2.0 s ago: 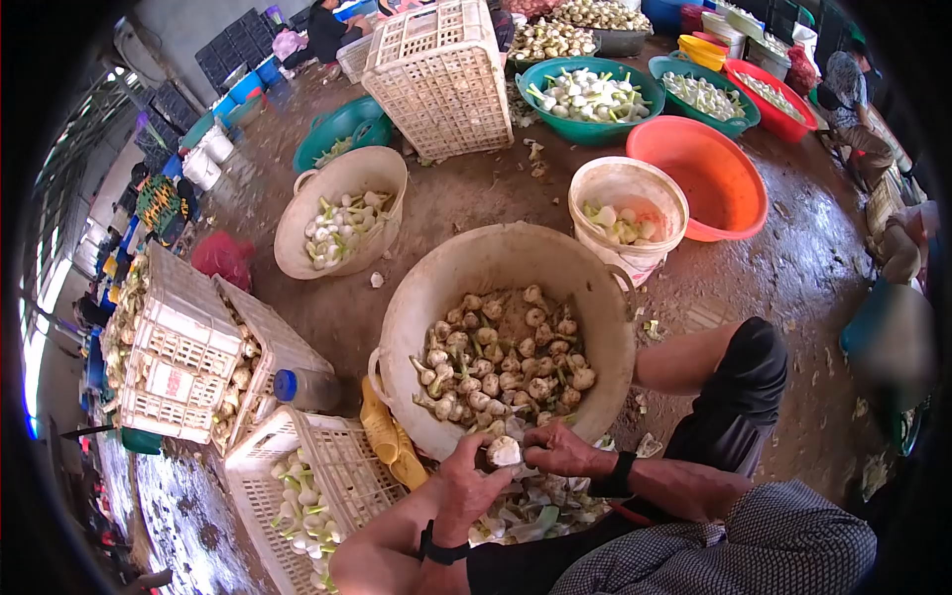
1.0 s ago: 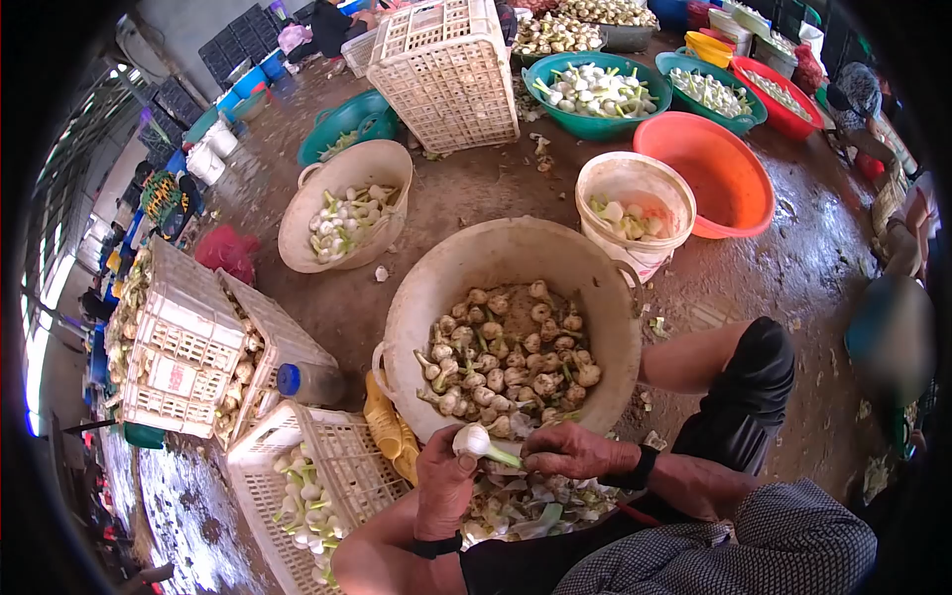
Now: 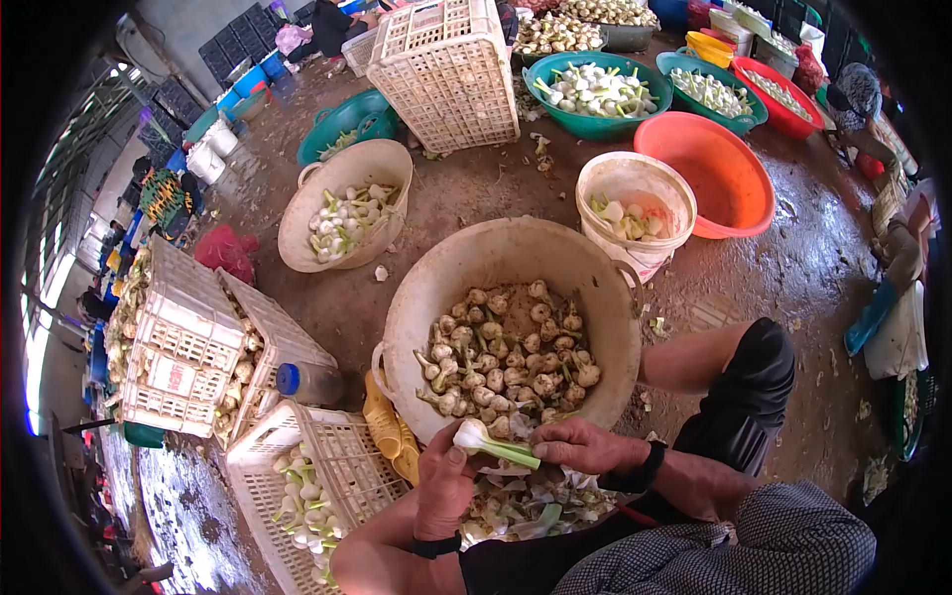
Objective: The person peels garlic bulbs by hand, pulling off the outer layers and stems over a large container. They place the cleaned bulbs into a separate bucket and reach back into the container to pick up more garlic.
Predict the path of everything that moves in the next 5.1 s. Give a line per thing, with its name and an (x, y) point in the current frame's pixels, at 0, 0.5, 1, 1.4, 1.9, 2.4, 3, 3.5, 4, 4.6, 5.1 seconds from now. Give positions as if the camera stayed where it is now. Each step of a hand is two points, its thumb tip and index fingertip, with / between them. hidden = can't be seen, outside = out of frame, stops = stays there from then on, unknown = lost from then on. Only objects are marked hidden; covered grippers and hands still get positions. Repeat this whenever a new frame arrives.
small garlic bulb with green stem: (474, 437) (502, 450) (516, 475) (489, 458) (492, 449) (498, 452) (467, 451) (463, 451) (538, 407) (615, 212) (615, 212)
left hand: (461, 447)/(469, 422) (493, 455)/(505, 441) (509, 479)/(521, 447) (487, 483)/(486, 435) (494, 474)/(486, 431) (507, 452)/(504, 432) (434, 428)/(452, 432) (429, 435)/(450, 428) (490, 455)/(491, 428) (505, 460)/(508, 443) (514, 461)/(513, 447)
right hand: (537, 451)/(536, 466) (532, 444)/(536, 441) (544, 405)/(557, 407) (522, 470)/(532, 474) (533, 446)/(529, 473) (526, 465)/(532, 474) (520, 506)/(532, 502) (513, 484)/(513, 485) (550, 396)/(532, 411) (566, 355)/(572, 364) (537, 390)/(540, 383)

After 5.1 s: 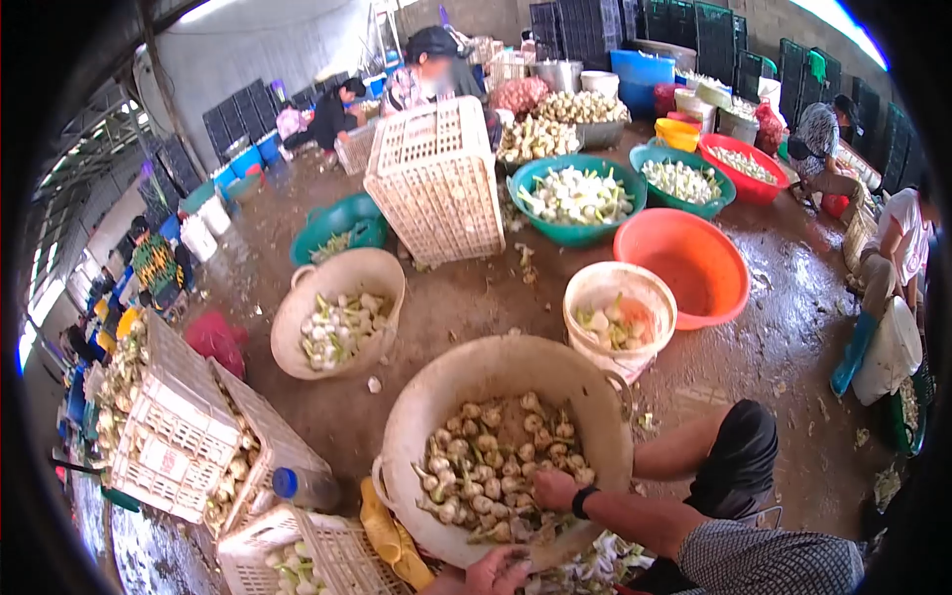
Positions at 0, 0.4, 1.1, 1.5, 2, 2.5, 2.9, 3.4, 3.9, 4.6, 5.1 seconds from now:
garlic bulb with slender curved stem: hidden hidden (565, 518) (582, 412) (566, 407) (546, 430) (540, 438) (594, 416) (574, 429) (550, 420) (548, 433)
left hand: (525, 563)/(522, 550) (513, 554)/(493, 529) (582, 540)/(551, 487) (568, 446)/(544, 424) (552, 430)/(543, 434) (528, 450)/(521, 455) (515, 456)/(513, 459) (543, 506)/(546, 496) (535, 441)/(529, 438) (550, 449)/(538, 450) (533, 460)/(534, 460)
right hand: (535, 494)/(537, 488) (522, 516)/(517, 512) (595, 513)/(563, 507) (608, 399)/(573, 404) (586, 399)/(571, 402) (557, 439)/(558, 421) (555, 444)/(554, 425) (605, 376)/(581, 413) (581, 393)/(562, 426) (565, 413)/(548, 414) (564, 446)/(559, 415)

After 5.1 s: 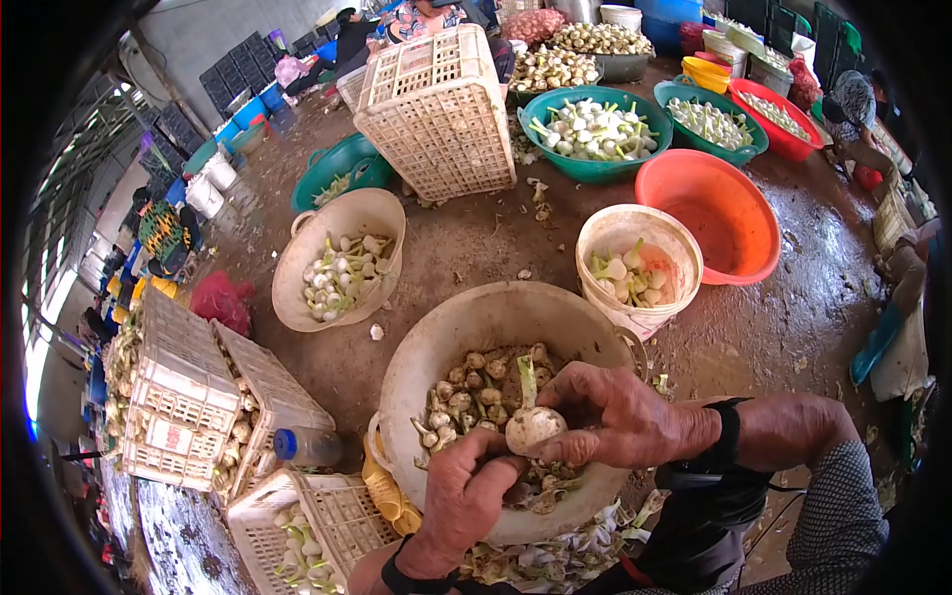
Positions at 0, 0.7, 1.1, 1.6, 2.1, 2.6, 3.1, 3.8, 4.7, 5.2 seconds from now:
garlic bulb with slender curved stem: (535, 430) (593, 418) (577, 425) (565, 419) (561, 455) (526, 457) (531, 421) (527, 474) (525, 486) (491, 484)
left hand: (517, 459)/(519, 457) (520, 510)/(530, 497) (513, 476)/(525, 444) (496, 481)/(518, 451) (529, 486)/(530, 480) (475, 455)/(490, 452) (478, 517)/(481, 505) (513, 476)/(542, 471) (551, 519)/(544, 462) (509, 518)/(505, 461)
right hand: (548, 458)/(551, 408) (614, 371)/(572, 406) (588, 378)/(554, 412) (574, 384)/(548, 418) (555, 486)/(532, 458) (570, 469)/(566, 441) (598, 415)/(606, 395) (582, 469)/(560, 454) (565, 476)/(548, 464) (578, 490)/(577, 482)

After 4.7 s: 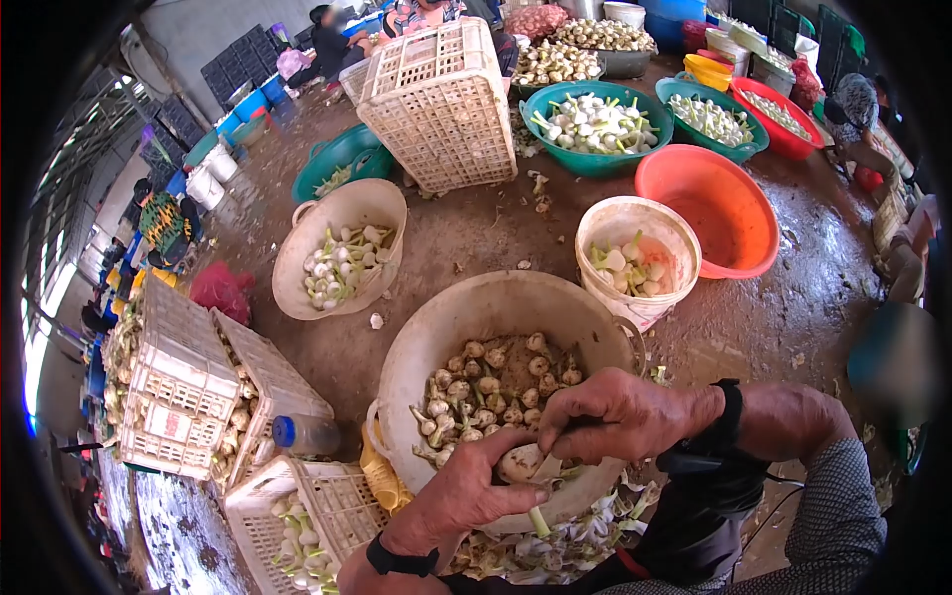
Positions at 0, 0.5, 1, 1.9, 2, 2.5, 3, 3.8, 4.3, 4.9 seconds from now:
garlic bulb with slender curved stem: (524, 466) (490, 464) (491, 465) (533, 487) (533, 487) (524, 492) (530, 489) (269, 549) hidden hidden
left hand: (549, 499)/(543, 443) (507, 498)/(504, 441) (513, 493)/(492, 440) (543, 507)/(523, 468) (546, 510)/(524, 469) (553, 506)/(524, 476) (557, 509)/(526, 479) (298, 579)/(262, 527) outside/(312, 522) (315, 557)/(331, 519)
right hand: (564, 453)/(546, 442) (576, 469)/(576, 463) (568, 465)/(570, 456) (545, 487)/(545, 474) (546, 480)/(547, 469) (541, 495)/(547, 472) (555, 473)/(548, 463) (579, 504)/(580, 489) (559, 522)/(569, 512) (503, 433)/(499, 427)

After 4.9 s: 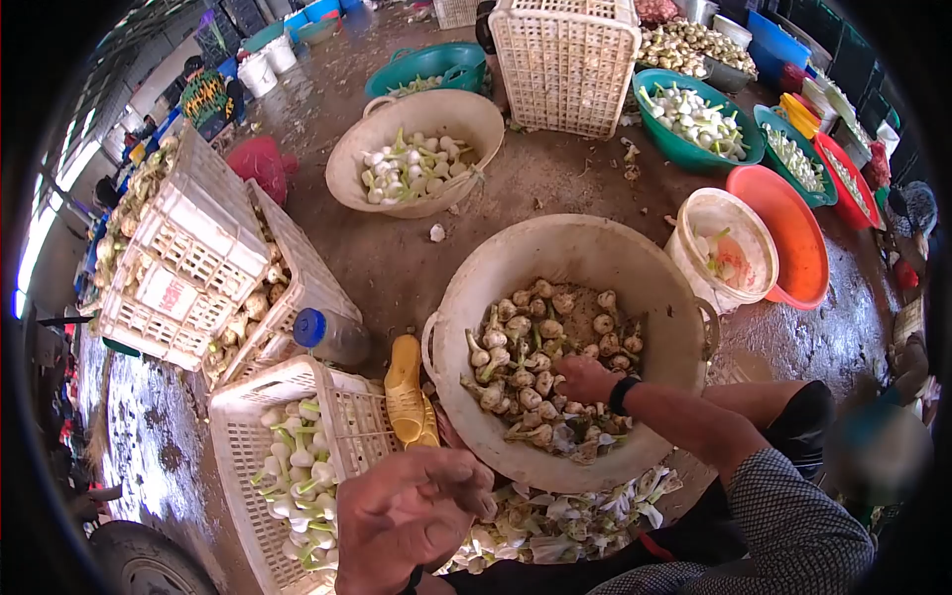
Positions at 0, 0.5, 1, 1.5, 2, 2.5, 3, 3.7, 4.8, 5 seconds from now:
large garlic bulb with thick stem: hidden hidden (557, 393) (529, 479) (538, 494) (552, 487) (546, 488) (527, 508) (542, 501) (546, 499)
left hand: (450, 527)/(464, 460) (394, 541)/(424, 475) (427, 532)/(441, 482) (545, 515)/(524, 450) (556, 525)/(535, 469) (563, 516)/(551, 468) (562, 538)/(546, 473) (502, 547)/(529, 467) (509, 524)/(542, 464) (513, 522)/(543, 463)
right hand: (564, 383)/(559, 375) (549, 390)/(546, 375) (542, 400)/(562, 391) (541, 468)/(556, 475) (581, 490)/(570, 483) (584, 487)/(578, 477) (579, 488)/(580, 485) (593, 529)/(579, 516) stops

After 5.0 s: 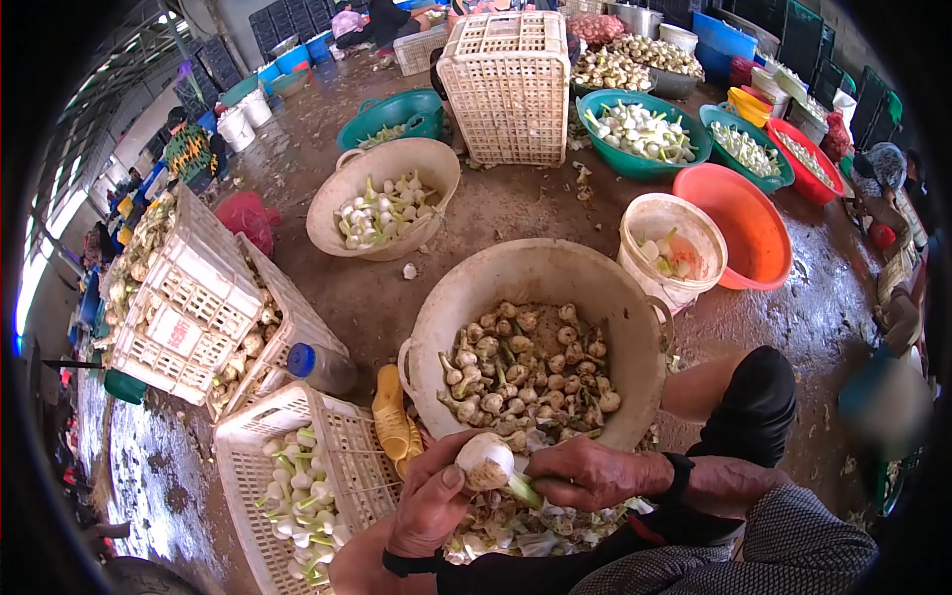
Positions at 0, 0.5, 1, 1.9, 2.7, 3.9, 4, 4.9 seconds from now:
large garlic bulb with thick stem: (488, 463) (488, 464) (485, 450) (484, 450) (514, 475) (500, 455) (501, 455) (512, 460)
left hand: (451, 471)/(485, 435) (450, 471)/(487, 435) (477, 464)/(488, 430) (483, 459)/(496, 440) (515, 490)/(526, 434) (513, 483)/(500, 424) (514, 483)/(501, 423) (530, 487)/(518, 429)
right hand: (541, 490)/(527, 480) (537, 489)/(533, 489) (544, 470)/(537, 476) (543, 485)/(542, 484) (545, 423)/(560, 418) (541, 461)/(541, 487) (542, 460)/(543, 486) (540, 484)/(538, 485)

